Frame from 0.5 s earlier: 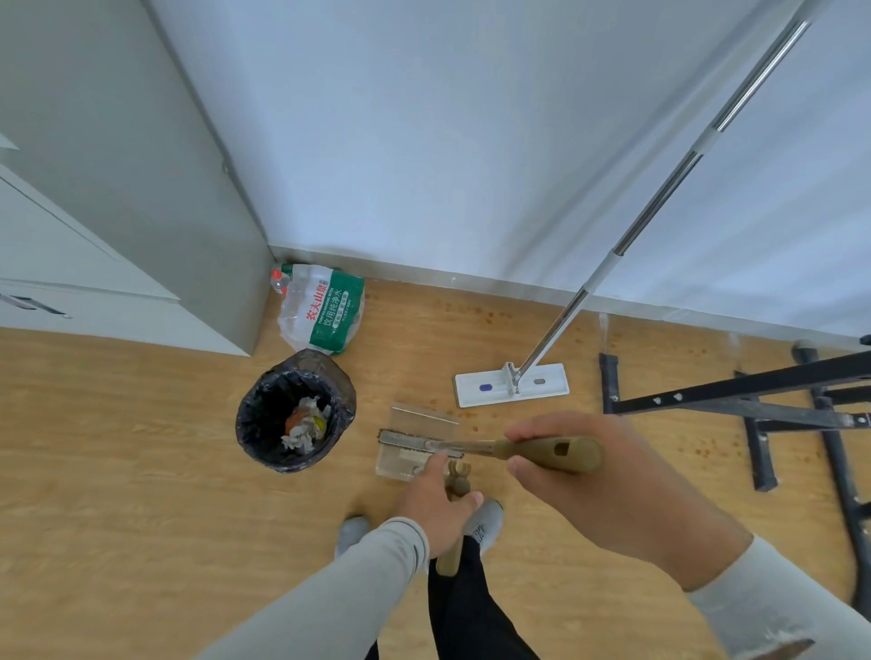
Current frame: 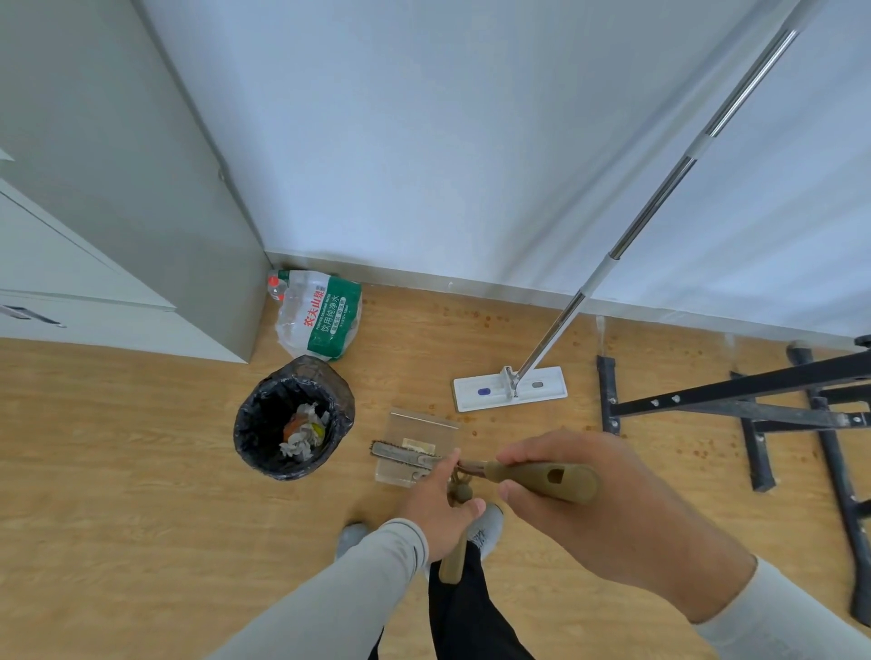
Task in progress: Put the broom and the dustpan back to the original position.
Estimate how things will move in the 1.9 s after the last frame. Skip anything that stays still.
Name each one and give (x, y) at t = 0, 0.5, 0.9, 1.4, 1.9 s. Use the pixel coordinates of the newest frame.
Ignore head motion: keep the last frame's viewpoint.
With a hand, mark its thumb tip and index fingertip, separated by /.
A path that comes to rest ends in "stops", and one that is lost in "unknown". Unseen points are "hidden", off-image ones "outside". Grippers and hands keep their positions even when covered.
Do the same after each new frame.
broom with tan handle: (474, 468) (477, 465) (478, 465) (484, 472) (500, 492)
translucent long-handled dustpan: (421, 452) (421, 448) (423, 448) (427, 452) (444, 488)
left hand: (482, 500)/(458, 445) (483, 502)/(465, 454) (482, 498)/(463, 454) (479, 495)/(471, 462) (451, 494)/(443, 452)
right hand: (504, 483)/(503, 496) (499, 466)/(485, 465) (495, 468)/(482, 466) (497, 478)/(488, 483) (516, 498)/(500, 483)

